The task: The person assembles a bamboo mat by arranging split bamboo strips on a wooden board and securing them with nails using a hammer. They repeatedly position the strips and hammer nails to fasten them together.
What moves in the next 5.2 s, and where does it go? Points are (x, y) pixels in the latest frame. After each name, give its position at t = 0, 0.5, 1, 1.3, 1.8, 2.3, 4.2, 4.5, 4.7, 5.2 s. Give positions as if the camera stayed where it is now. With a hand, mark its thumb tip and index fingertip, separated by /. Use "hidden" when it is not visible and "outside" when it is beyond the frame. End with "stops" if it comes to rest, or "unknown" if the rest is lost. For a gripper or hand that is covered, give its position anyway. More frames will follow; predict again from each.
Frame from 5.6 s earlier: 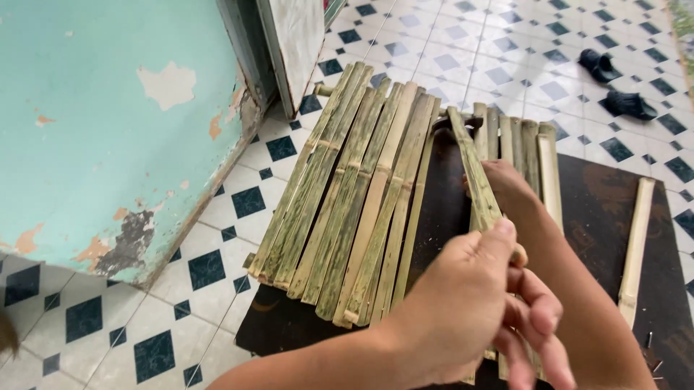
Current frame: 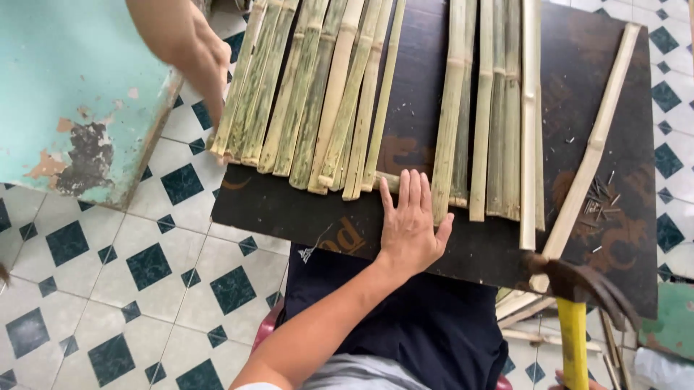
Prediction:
claw hammer with yellow and black handle: hidden (464, 221) (491, 238) (481, 250) (498, 249) (514, 270) (481, 234) (473, 237) (500, 251) (492, 245)

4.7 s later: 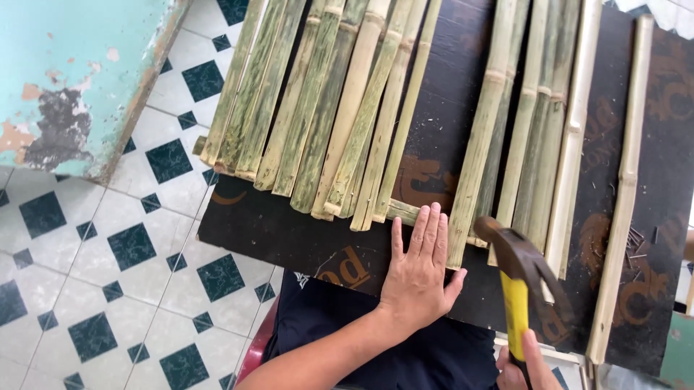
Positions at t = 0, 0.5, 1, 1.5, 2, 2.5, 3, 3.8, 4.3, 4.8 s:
claw hammer with yellow and black handle: (516, 307) (511, 302) (492, 294) (619, 120) outside outside outside (641, 64) (632, 107) (631, 122)
bamboo slat mat: (406, 93) (406, 93) (406, 93) (406, 93) (406, 93) (406, 93) (406, 93) (406, 93) (409, 79) (400, 78)
left hand: (467, 269)/(446, 213) (468, 269)/(448, 213) (465, 274)/(449, 215) (556, 160)/(529, 98) (540, 160)/(509, 110) (532, 161)/(511, 110) (528, 158)/(509, 106) (493, 158)/(466, 134) (490, 159)/(472, 172) (465, 161)/(458, 183)
right hand: (516, 343)/(506, 350) (506, 347)/(508, 335) (494, 355)/(506, 314) (602, 161)/(634, 109) outside outside outside (627, 89)/(653, 57) (618, 130)/(640, 95) (614, 151)/(637, 119)

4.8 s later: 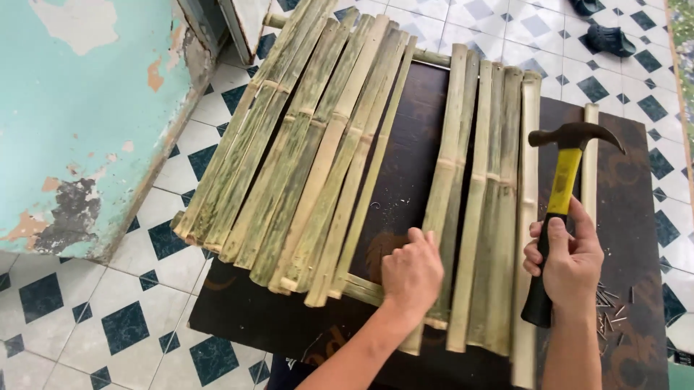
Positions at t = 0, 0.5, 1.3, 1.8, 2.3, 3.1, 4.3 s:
claw hammer with yellow and black handle: (560, 200) (523, 215) (501, 104) (489, 111) (493, 97) (450, 50) (455, 28)
bamboo slat mat: (374, 163) (370, 194) (374, 179) stops
left hand: (430, 238)/(427, 258) (423, 278)/(414, 295) (478, 269)/(436, 213) (475, 262)/(433, 209) (470, 264)/(432, 214) (403, 157)/(380, 119) (404, 155)/(386, 116)
right hand: (552, 226)/(565, 197) (520, 236)/(534, 206) (496, 120)/(510, 93) (487, 124)/(501, 99) (488, 124)/(496, 86) (462, 46)/(463, 35) outside

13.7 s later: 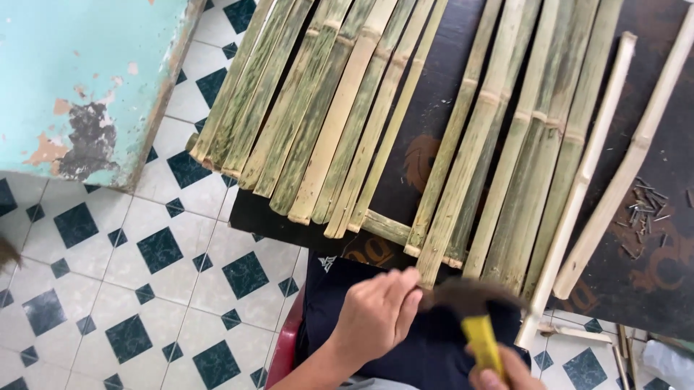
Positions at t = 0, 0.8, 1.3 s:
claw hammer with yellow and black handle: (483, 341) (471, 303) (488, 298)
left hand: (417, 295)/(418, 283) (412, 281)/(417, 268) (448, 273)/(402, 205)
right hand: (488, 362)/(481, 336) (477, 331)/(472, 294) (486, 326)/(493, 292)

